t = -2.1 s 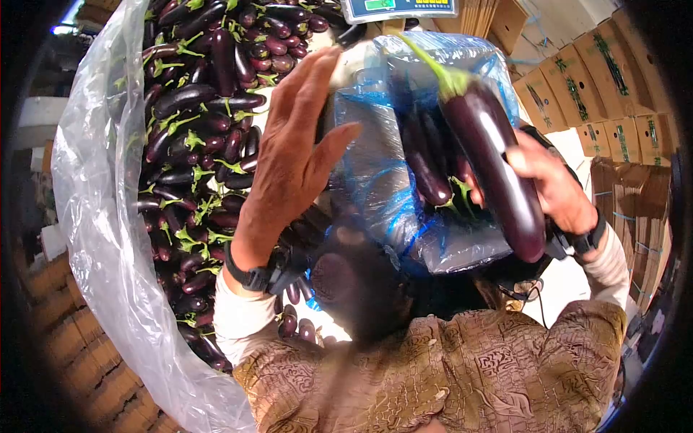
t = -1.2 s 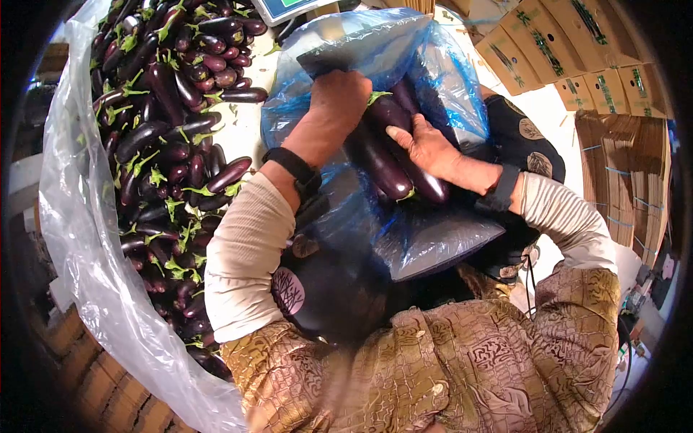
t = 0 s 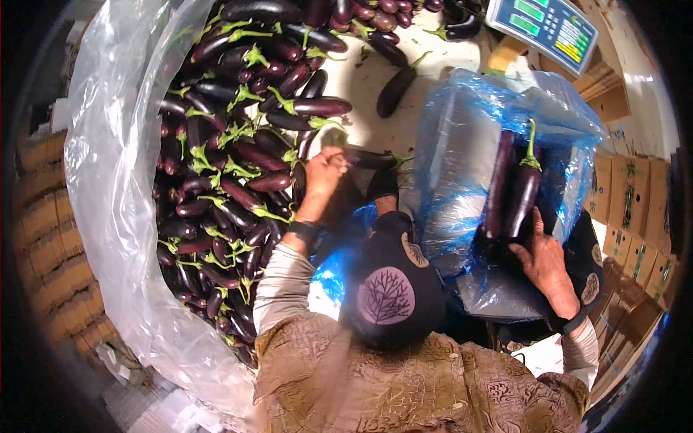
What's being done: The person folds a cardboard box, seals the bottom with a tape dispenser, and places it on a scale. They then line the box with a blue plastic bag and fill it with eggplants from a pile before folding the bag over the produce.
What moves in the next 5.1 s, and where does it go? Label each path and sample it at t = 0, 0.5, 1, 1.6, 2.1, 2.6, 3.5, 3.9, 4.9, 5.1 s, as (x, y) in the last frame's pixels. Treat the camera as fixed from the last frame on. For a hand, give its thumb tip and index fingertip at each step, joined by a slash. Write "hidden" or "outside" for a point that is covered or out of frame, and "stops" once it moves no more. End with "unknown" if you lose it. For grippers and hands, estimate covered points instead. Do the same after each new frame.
reddish-purple eggplant: hidden hidden hidden (326, 139) (281, 141) (309, 140) (536, 184) (538, 179) stops
left hand: (338, 157)/(343, 152) (361, 226)/(362, 219) (320, 155)/(306, 140) (326, 155)/(311, 140) (271, 148)/(290, 135) (309, 156)/(315, 135) (578, 219)/(560, 157) (533, 235)/(552, 211) (563, 278)/(557, 272) (576, 245)/(569, 238)
right hand: (517, 246)/(541, 208) (517, 239)/(519, 212) (510, 251)/(507, 222) (518, 252)/(517, 224) (514, 253)/(513, 226) (521, 266)/(523, 241) (546, 296)/(552, 273) (545, 292)/(551, 270) (590, 239)/(584, 214) (591, 228)/(587, 205)

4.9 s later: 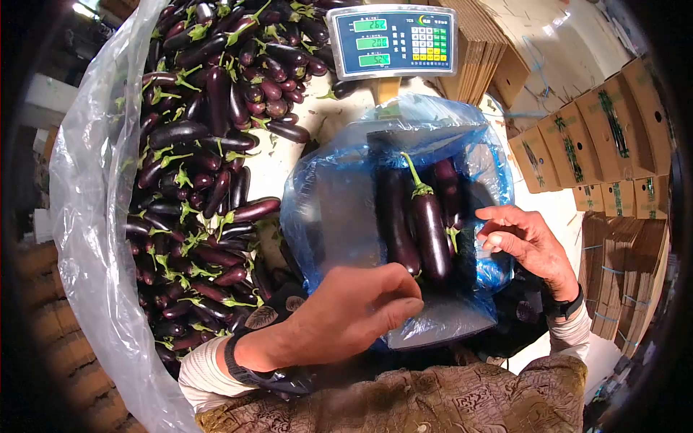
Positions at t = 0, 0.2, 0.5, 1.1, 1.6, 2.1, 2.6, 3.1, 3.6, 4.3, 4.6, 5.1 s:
blue plastic bag: (401, 216) (401, 216) (401, 216) (401, 216) (401, 216) (417, 232) (416, 251) (413, 252) (413, 249) (421, 284) (407, 252) (425, 231)
left hand: (414, 309)/(411, 304) (406, 279)/(408, 271) (401, 253)/(405, 243) (407, 253)/(411, 244) (351, 159)/(327, 118) (358, 159)/(365, 150) (348, 210)/(341, 177) (435, 312)/(444, 299) (380, 348)/(371, 315) (420, 248)/(433, 244) (413, 258)/(407, 244) (426, 228)/(443, 202)
right hand: (491, 241)/(479, 217) (490, 228)/(481, 206) (496, 222)/(487, 204) (496, 220)/(487, 202) (499, 135)/(497, 104) (509, 153)/(509, 162) (514, 218)/(516, 202) (457, 322)/(455, 310) (498, 284)/(482, 284) (510, 283)/(499, 237) (423, 238)/(410, 215) (452, 189)/(445, 193)

